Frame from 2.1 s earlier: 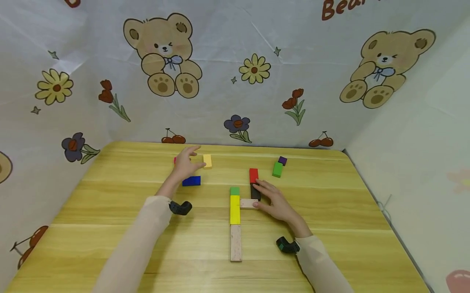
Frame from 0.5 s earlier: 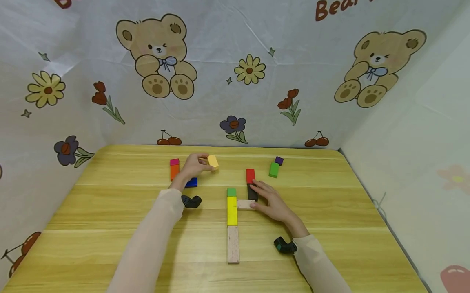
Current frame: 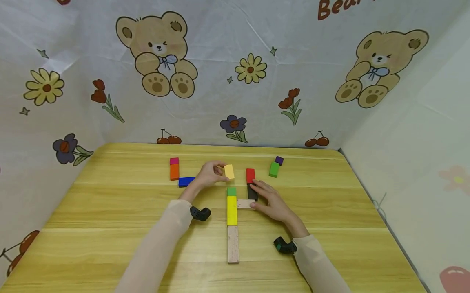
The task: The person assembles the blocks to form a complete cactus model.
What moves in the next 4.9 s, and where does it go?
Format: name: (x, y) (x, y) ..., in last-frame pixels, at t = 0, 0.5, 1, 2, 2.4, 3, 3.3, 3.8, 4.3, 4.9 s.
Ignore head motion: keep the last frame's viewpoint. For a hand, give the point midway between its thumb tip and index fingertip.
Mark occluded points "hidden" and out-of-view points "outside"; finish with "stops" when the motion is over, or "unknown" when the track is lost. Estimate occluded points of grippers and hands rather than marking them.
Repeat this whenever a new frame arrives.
left hand: (231, 173) (232, 178) (233, 179) (233, 180) (233, 180) (231, 176) (235, 197) (238, 221) (239, 224) unknown

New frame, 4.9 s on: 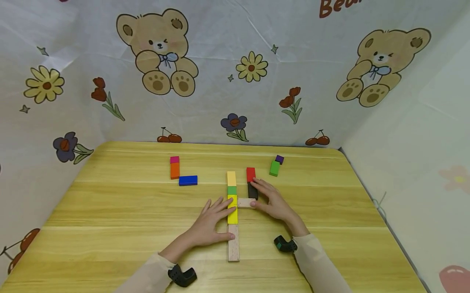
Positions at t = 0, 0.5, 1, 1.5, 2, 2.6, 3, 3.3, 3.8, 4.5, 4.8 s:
green rectangular block: (275, 168) (275, 168) (274, 168) (274, 168) (274, 167) (274, 168) (274, 163) (263, 153) (238, 153) (230, 163) (230, 163)
right hand: (254, 194) (270, 178) (281, 166) (281, 167) (280, 167) (280, 168) (280, 162) (269, 153) (243, 153) (235, 162) (235, 163)

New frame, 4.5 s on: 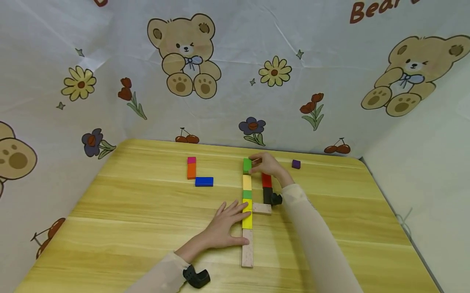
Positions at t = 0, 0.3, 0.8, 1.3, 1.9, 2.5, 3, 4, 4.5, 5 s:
small purple block: (296, 164) (296, 164) (296, 164) (296, 164) (296, 164) (296, 164) (296, 164) (296, 163) (295, 163) (292, 154)
right hand: (252, 165) (251, 167) (251, 168) (252, 168) (251, 168) (258, 160) (296, 151) (302, 163) (301, 164) (298, 155)

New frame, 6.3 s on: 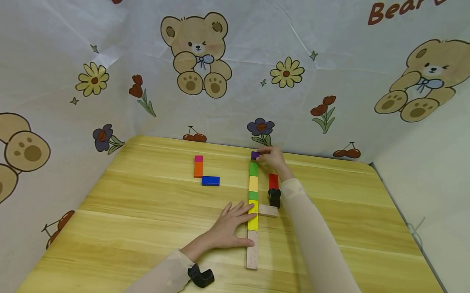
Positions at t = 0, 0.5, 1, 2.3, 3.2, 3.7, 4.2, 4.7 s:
right hand: (261, 155) (261, 158) (260, 159) (269, 154) (281, 183) (278, 194) (276, 199) (276, 200)

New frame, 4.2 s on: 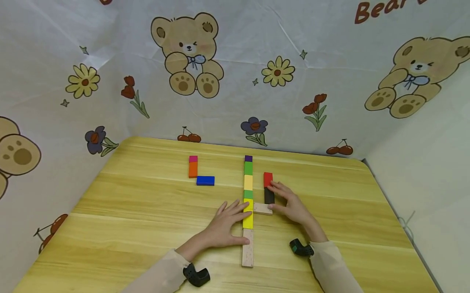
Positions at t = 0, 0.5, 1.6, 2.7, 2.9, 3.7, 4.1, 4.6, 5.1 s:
blue block: (206, 181) (206, 181) (206, 181) (206, 181) (206, 181) (222, 177) (231, 179) (234, 181) (235, 182)

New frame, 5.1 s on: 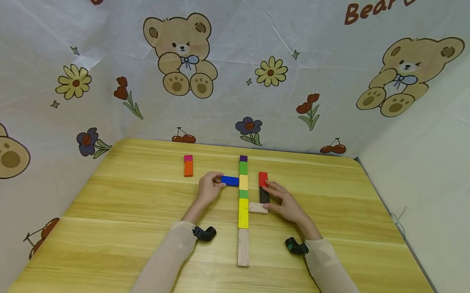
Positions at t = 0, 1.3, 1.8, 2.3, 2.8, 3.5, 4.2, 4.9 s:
orange block: (189, 168) (189, 168) (189, 168) (189, 168) (189, 166) (192, 169) (194, 165) (219, 167)
left hand: (228, 180) (228, 182) (228, 182) (218, 169) (192, 164) (191, 168) (195, 165) (219, 167)

